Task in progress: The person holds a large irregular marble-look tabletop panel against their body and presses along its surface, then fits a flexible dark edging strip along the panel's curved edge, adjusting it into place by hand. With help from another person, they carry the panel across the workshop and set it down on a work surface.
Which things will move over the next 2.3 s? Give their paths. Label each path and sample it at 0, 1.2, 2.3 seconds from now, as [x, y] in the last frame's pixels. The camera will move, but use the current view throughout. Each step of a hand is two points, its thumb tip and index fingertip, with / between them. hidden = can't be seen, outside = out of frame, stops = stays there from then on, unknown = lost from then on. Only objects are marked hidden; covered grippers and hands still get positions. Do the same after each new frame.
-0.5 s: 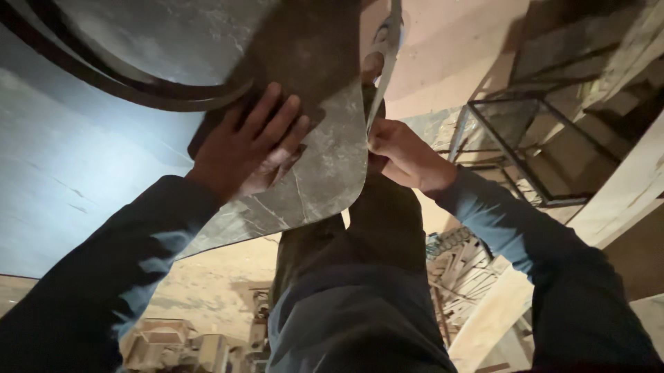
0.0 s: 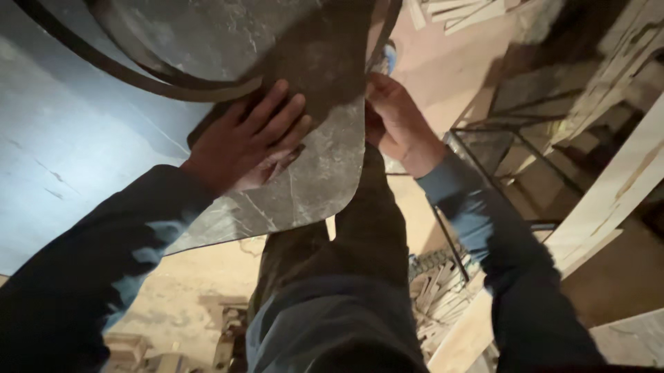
flexible dark edging strip: [112, 68] [146, 76] [73, 14]
left hand: [295, 155]/[310, 118] [300, 152]/[318, 115] [277, 154]/[290, 120]
right hand: [370, 93]/[352, 89] [370, 38]/[348, 31] outside

